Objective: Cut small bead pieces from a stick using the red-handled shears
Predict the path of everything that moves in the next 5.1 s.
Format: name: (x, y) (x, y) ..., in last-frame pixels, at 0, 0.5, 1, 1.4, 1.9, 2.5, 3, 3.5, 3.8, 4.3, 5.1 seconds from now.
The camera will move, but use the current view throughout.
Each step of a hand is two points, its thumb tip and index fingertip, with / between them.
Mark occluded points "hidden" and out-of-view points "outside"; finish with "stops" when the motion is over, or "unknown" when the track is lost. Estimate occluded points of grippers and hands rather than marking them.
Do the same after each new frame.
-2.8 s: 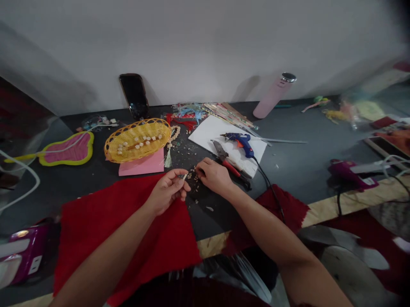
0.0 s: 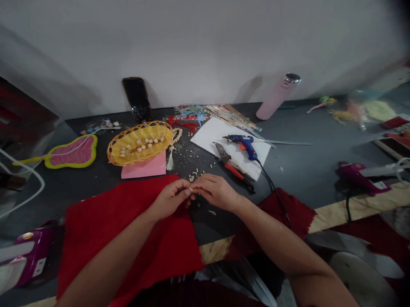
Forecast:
right hand: (196, 190)/(189, 189) (196, 190)/(190, 190) (197, 189)/(193, 190) (198, 192)/(196, 195) (197, 193)/(191, 189) stops

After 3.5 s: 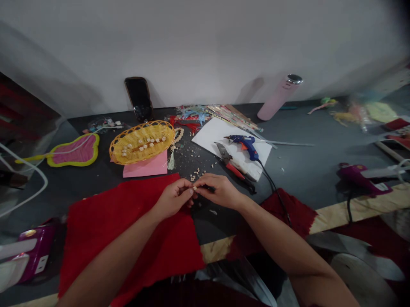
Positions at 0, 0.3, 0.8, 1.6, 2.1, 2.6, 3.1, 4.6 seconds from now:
red-handled shears: (233, 165) (233, 165) (233, 165) (233, 165) (233, 165) (233, 165) (233, 165) (208, 174)
small cream bead piece: (194, 188) (194, 189) (194, 188) (195, 189) (189, 180) (184, 175) (185, 180) (175, 168)
left hand: (195, 190)/(193, 191) (194, 190)/(193, 190) (195, 190)/(193, 192) (195, 191)/(193, 193) (189, 182)/(187, 184) (184, 178)/(184, 179) (184, 181)/(184, 181) (177, 171)/(176, 171)
right hand: (199, 190)/(193, 189) (199, 190)/(193, 189) (199, 191)/(192, 188) (199, 190)/(192, 189) (202, 181)/(196, 180) (208, 174)/(200, 170) (232, 174)/(236, 170) (221, 186)/(210, 184)

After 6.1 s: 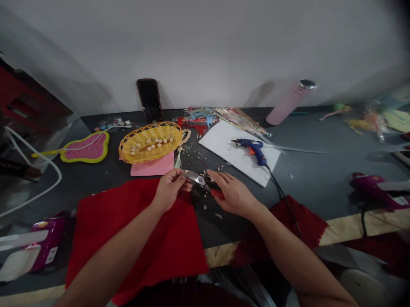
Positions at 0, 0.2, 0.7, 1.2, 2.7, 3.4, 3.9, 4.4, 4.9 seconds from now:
left hand: (188, 175)/(186, 176) (188, 176)/(186, 178) (187, 177)/(185, 180) (188, 181)/(185, 183) (189, 182)/(184, 183) (189, 180)/(186, 181) (188, 181)/(187, 183) stops

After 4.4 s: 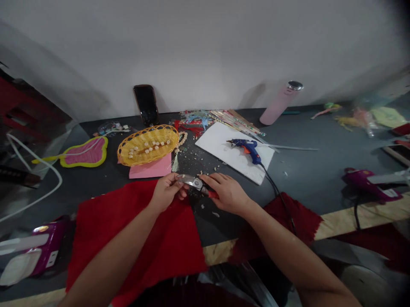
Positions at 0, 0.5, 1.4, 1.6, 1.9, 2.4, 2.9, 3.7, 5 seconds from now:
red-handled shears: (204, 188) (205, 188) (203, 187) (205, 187) (204, 187) (204, 188) (205, 188) (220, 168) (215, 178)
left hand: (184, 181)/(184, 184) (185, 182)/(186, 185) (186, 181)/(184, 178) (186, 182)/(183, 181) (187, 183)/(184, 183) (186, 182)/(184, 184) (187, 183)/(185, 185) (184, 178)/(185, 173) (194, 163)/(196, 155)
right hand: (213, 195)/(200, 177) (214, 194)/(201, 178) (214, 193)/(201, 175) (214, 194)/(201, 175) (214, 195)/(201, 176) (213, 194)/(201, 178) (215, 194)/(201, 177) (215, 177)/(219, 157) unknown

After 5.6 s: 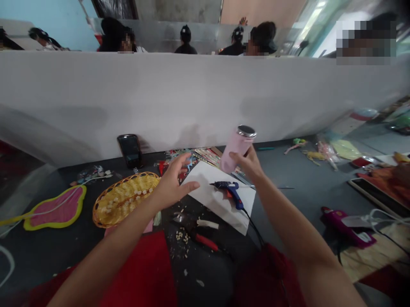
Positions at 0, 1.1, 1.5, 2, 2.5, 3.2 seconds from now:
pink thermos bottle: (236, 152) (159, 296) (160, 262) (149, 303) (157, 270) (153, 265)
pink and chrome thermos lid: (245, 134) hidden (125, 301) hidden outside outside
left hand: (197, 184)/(191, 153) (178, 269)/(185, 210) (179, 243)/(174, 206) (155, 280)/(169, 213) (166, 256)/(156, 202) (165, 242)/(158, 212)
right hand: (229, 155)/(233, 145) (169, 277)/(166, 223) (162, 255)/(170, 212) (159, 270)/(164, 222) (158, 251)/(170, 214) (153, 252)/(163, 212)

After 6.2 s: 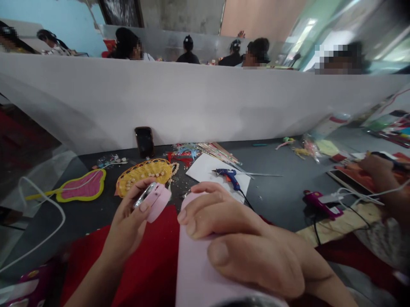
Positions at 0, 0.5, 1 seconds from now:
pink thermos bottle: hidden (214, 263) (196, 212)
pink and chrome thermos lid: (152, 201) (147, 207) (156, 221)
left hand: (155, 197)/(152, 181) (143, 205)/(143, 182) (156, 257)/(133, 181)

